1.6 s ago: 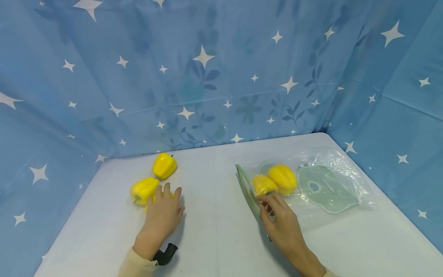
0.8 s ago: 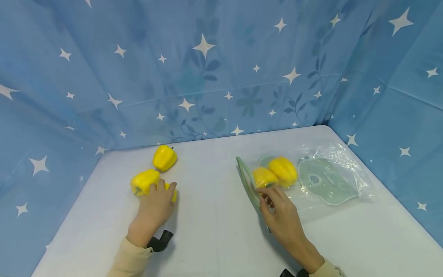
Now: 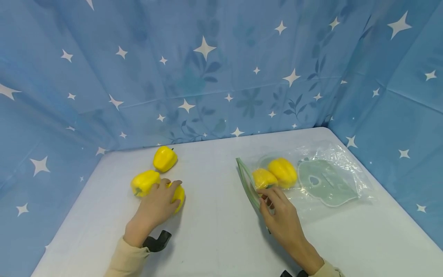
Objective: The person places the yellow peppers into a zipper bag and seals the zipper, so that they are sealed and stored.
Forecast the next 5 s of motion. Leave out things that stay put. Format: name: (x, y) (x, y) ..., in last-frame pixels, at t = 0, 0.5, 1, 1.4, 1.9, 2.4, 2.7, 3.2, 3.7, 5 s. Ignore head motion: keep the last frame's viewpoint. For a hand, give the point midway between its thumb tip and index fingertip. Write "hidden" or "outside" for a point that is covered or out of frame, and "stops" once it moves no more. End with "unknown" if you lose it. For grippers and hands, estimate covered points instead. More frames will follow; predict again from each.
yellow bell pepper: (174, 198) (189, 195) (200, 195) (216, 191) (228, 190) (237, 188) (241, 187) (242, 187) (244, 186) (250, 183)
left hand: (183, 193) (195, 188) (206, 184) (218, 180) (229, 179) (238, 176) (240, 176) (241, 180) (245, 183) (250, 181)

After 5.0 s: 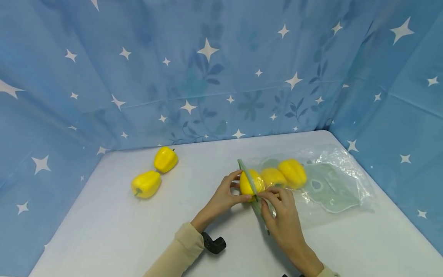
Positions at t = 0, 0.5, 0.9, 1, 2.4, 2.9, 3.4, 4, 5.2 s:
yellow bell pepper: (251, 185) (254, 187) (256, 187) (257, 187) (265, 186) (269, 184) stops
yellow bell pepper: (273, 179) (275, 178) (276, 177) (277, 177) (283, 176) stops
yellow bell pepper: (293, 173) (292, 170) (293, 169) (293, 168) (295, 164) stops
left hand: (251, 183) (252, 186) (253, 188) (253, 190) (261, 199) (261, 199) (258, 199) (245, 189) (196, 158)

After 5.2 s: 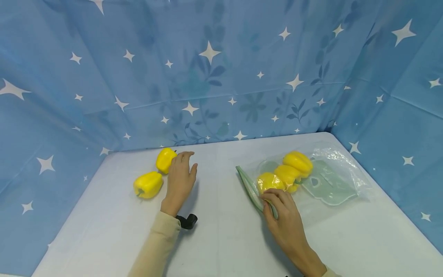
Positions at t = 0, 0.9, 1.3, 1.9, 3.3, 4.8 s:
yellow bell pepper: (167, 161) (169, 160) (169, 160) (170, 160) (176, 160) (196, 170)
left hand: (197, 159) (176, 154) (174, 157) (173, 157) (174, 156) (196, 160)

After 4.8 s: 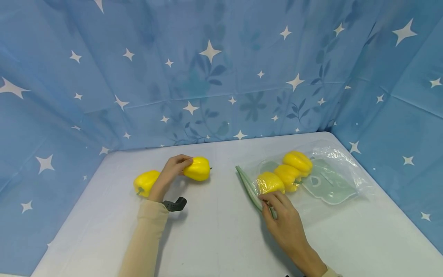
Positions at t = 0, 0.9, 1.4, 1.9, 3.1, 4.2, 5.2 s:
yellow bell pepper: (271, 185) (271, 185) (271, 185) (271, 185) (271, 185) (280, 186) (283, 187)
yellow bell pepper: (197, 169) (211, 179) (225, 185) (236, 189) (243, 189) (251, 190) (255, 190)
left hand: (196, 160) (211, 170) (224, 176) (234, 181) (241, 182) (247, 183) (251, 185)

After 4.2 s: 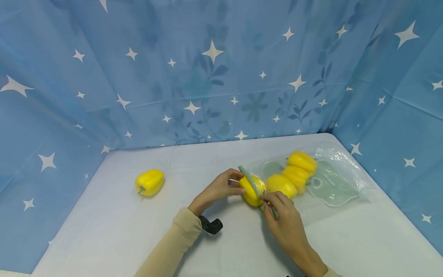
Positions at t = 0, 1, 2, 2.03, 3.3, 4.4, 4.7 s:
yellow bell pepper: (281, 187) (284, 188) (288, 189) (289, 189) (297, 192) (302, 195) (302, 195)
yellow bell pepper: (253, 190) (256, 190) (261, 188) (261, 188) (266, 187) stops
yellow bell pepper: (296, 177) (297, 177) (302, 178) (303, 178) (308, 179) stops
left hand: (248, 184) (252, 185) (256, 183) (256, 183) (261, 191) (247, 189) (230, 183)

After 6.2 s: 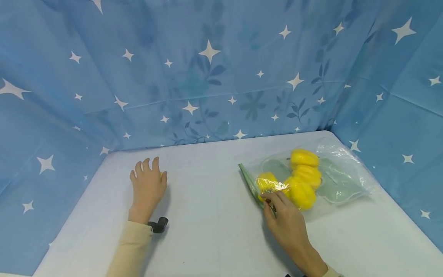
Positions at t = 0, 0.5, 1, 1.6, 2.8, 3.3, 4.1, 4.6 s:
yellow bell pepper: (149, 182) (152, 180) (155, 179) (161, 178) (191, 180) (208, 183) (226, 186) (237, 191)
left hand: (163, 166) (160, 171) (160, 176) (166, 169) (192, 170) (209, 174) (227, 176) (238, 177)

